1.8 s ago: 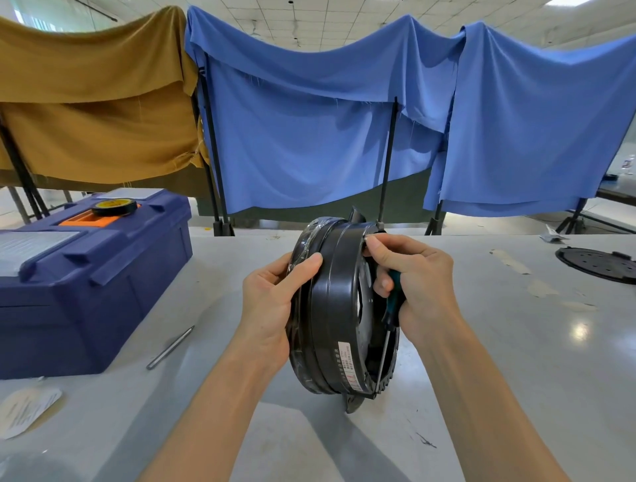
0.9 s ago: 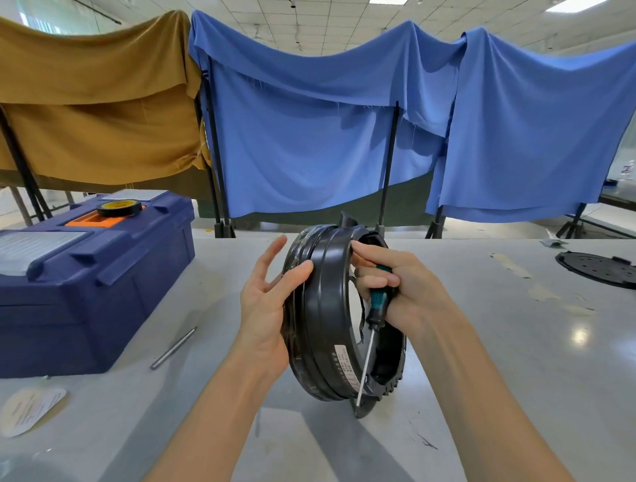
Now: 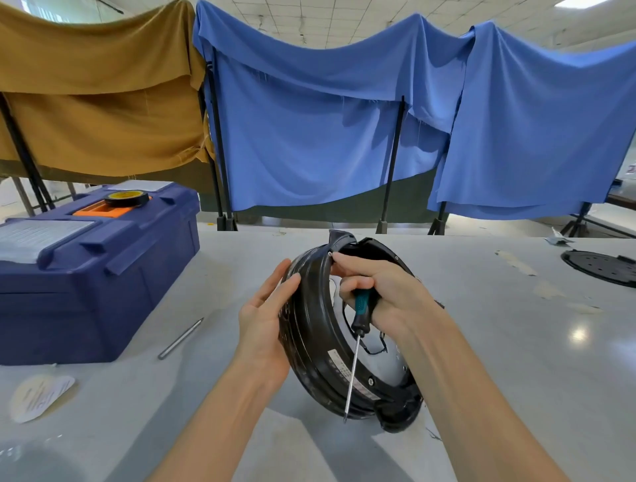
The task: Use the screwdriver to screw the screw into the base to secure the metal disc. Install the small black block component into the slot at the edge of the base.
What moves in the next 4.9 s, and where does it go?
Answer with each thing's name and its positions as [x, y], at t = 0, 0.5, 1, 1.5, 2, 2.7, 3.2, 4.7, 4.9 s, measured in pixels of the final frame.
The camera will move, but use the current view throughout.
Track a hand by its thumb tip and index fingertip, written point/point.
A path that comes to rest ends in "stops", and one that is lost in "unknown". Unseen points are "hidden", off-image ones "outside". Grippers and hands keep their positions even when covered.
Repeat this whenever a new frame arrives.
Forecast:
round black base with metal disc: [352, 330] [343, 362] [347, 368] [349, 372] [346, 377] [330, 380] [333, 369] [343, 377] [338, 362]
teal-handled screwdriver: [360, 330] [367, 336] [447, 351] hidden hidden hidden hidden hidden hidden
left hand: [304, 282]/[296, 263] [278, 320]/[282, 321] [299, 307]/[300, 336] [298, 330]/[290, 305] [282, 330]/[291, 308] [274, 309]/[267, 301] [276, 307]/[274, 289] [293, 314]/[282, 302] [305, 302]/[301, 285]
right hand: [332, 256]/[333, 259] [336, 283]/[333, 281] [388, 330]/[395, 320] [408, 261]/[415, 292] [380, 317]/[386, 310] [371, 322]/[390, 323] [385, 337]/[413, 326] [378, 302]/[397, 311] [388, 301]/[405, 301]

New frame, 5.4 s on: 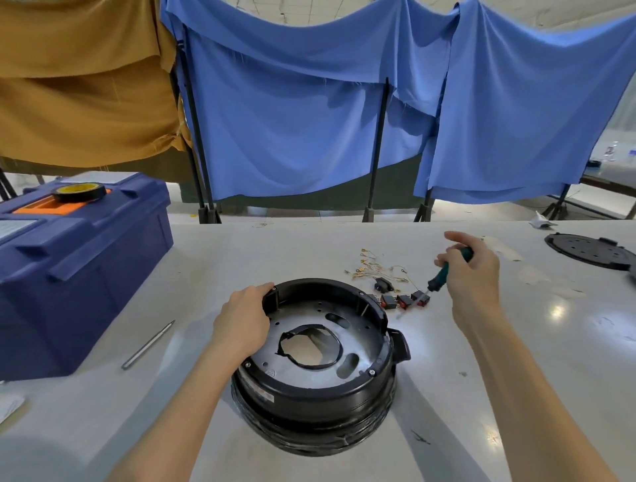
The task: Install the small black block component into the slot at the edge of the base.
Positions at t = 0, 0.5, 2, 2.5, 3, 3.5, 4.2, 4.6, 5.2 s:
teal-handled screwdriver: [437, 282] [426, 336] stops
small black and red switch block: [375, 298] [375, 298] [325, 278] [244, 311] [243, 310] [244, 308] [249, 311] [251, 311] [256, 313]
left hand: [250, 305]/[271, 275] [248, 309]/[269, 276] [319, 284]/[322, 271] [234, 317]/[242, 300] [239, 316]/[242, 303] [240, 314]/[241, 300] [242, 317]/[247, 306] [236, 321]/[244, 313] [246, 317]/[255, 304]
right hand: [454, 251]/[446, 234] [428, 335]/[450, 340] [313, 299]/[322, 271] [278, 308]/[277, 276] [268, 324]/[278, 310] [265, 326]/[275, 313] [261, 321]/[269, 298] stops

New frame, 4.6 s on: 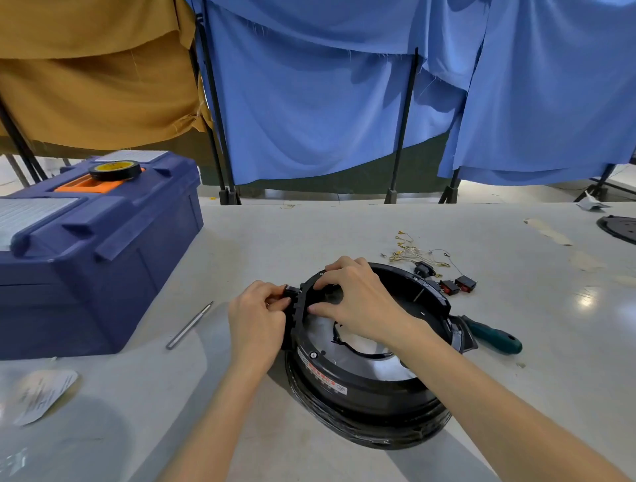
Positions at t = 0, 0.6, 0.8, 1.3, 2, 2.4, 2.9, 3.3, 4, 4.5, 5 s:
small black and red switch block: [433, 285] [433, 285] [433, 285] [433, 285] [432, 284] [432, 284] [401, 244] [315, 273] [291, 301] stops
left hand: [277, 304]/[286, 295] [288, 300]/[297, 287] [288, 292]/[300, 291] [278, 271]/[296, 294] [325, 274]/[327, 261] [318, 274]/[329, 261] [336, 263]/[339, 246] [313, 280]/[318, 265] [291, 309]/[293, 298] [289, 309]/[291, 300] [280, 307]/[287, 292]
right hand: [306, 303]/[311, 282] [308, 302]/[310, 282] [305, 296]/[316, 276] [303, 305]/[315, 281] [400, 251]/[386, 249] [439, 290]/[422, 279] [391, 266]/[396, 239] [344, 293]/[335, 263] [300, 322]/[313, 286] stops

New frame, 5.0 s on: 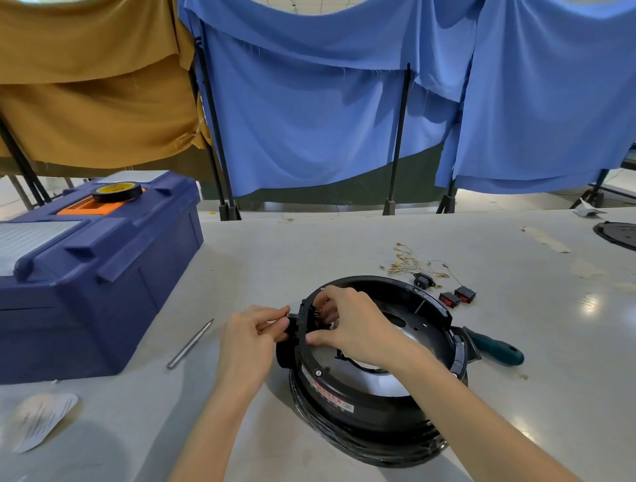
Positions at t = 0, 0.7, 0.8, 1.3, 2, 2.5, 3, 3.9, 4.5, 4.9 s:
small black and red switch block: [449, 299] [449, 299] [449, 299] [449, 299] [449, 299] [447, 295] [415, 262] [288, 328] stops
left hand: [280, 323]/[287, 308] [287, 325]/[292, 320] [288, 324]/[297, 320] [287, 321]/[300, 295] [323, 286]/[319, 285] [319, 298]/[321, 282] [326, 280]/[332, 271] [286, 341]/[293, 329] stops
right hand: [300, 333]/[310, 301] [302, 331]/[309, 295] [302, 332]/[310, 301] [302, 334]/[307, 303] [357, 283]/[346, 270] [453, 298]/[440, 290] [400, 277]/[402, 251] [304, 347]/[306, 307] [303, 341]/[306, 311] [303, 341]/[306, 310]

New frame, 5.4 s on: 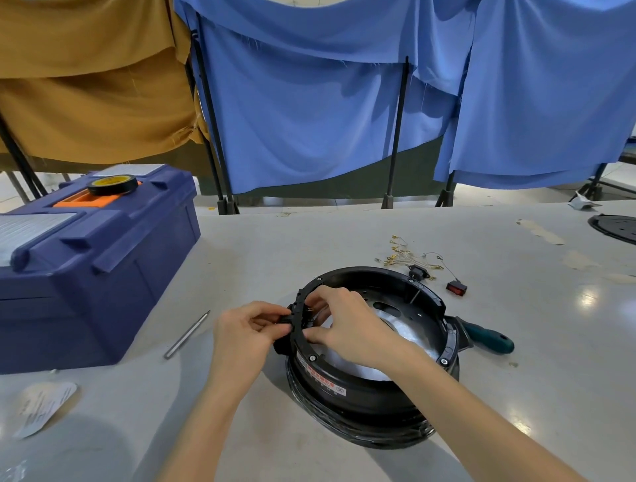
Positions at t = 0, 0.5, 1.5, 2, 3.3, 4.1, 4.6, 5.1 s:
small black and red switch block: [456, 288] [456, 288] [456, 288] [451, 284] [318, 295] [284, 300] [281, 333] [282, 335]
left hand: [286, 332]/[290, 311] [288, 326]/[284, 317] [312, 285]/[307, 271] [310, 290]/[315, 277] [312, 303]/[317, 280] [279, 305]/[283, 294] [269, 339]/[278, 326] [271, 342]/[280, 328]
right hand: [296, 328]/[301, 300] [299, 327]/[298, 313] [370, 265]/[363, 264] [449, 292]/[442, 281] [323, 314]/[322, 295] [298, 304]/[292, 304] [305, 340]/[303, 306] [302, 339]/[300, 307]

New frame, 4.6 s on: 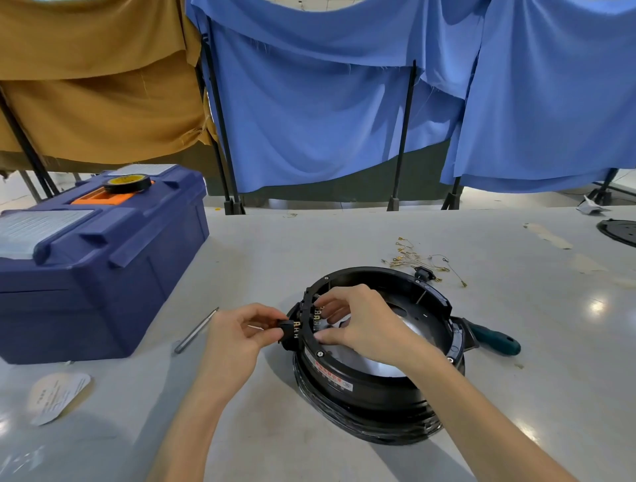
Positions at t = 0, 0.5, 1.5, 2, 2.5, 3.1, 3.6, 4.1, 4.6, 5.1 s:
round black base with metal disc: [378, 353] [378, 353] [378, 353] [377, 353] [376, 354] [377, 354] [377, 354] [357, 355] [343, 351] [343, 348]
left hand: [277, 336]/[286, 323] [278, 339]/[287, 325] [287, 338]/[291, 315] [287, 341]/[292, 333] [290, 336]/[301, 330] [291, 339]/[299, 328] [310, 283]/[300, 296] [335, 282]/[327, 252] stops
right hand: [312, 338]/[310, 304] [309, 336]/[307, 305] [311, 332]/[307, 298] [307, 336]/[301, 304] [307, 337]/[304, 301] [310, 340]/[308, 299] [350, 297]/[351, 280] [401, 287]/[380, 271] [424, 274]/[411, 267] [419, 275]/[415, 273]

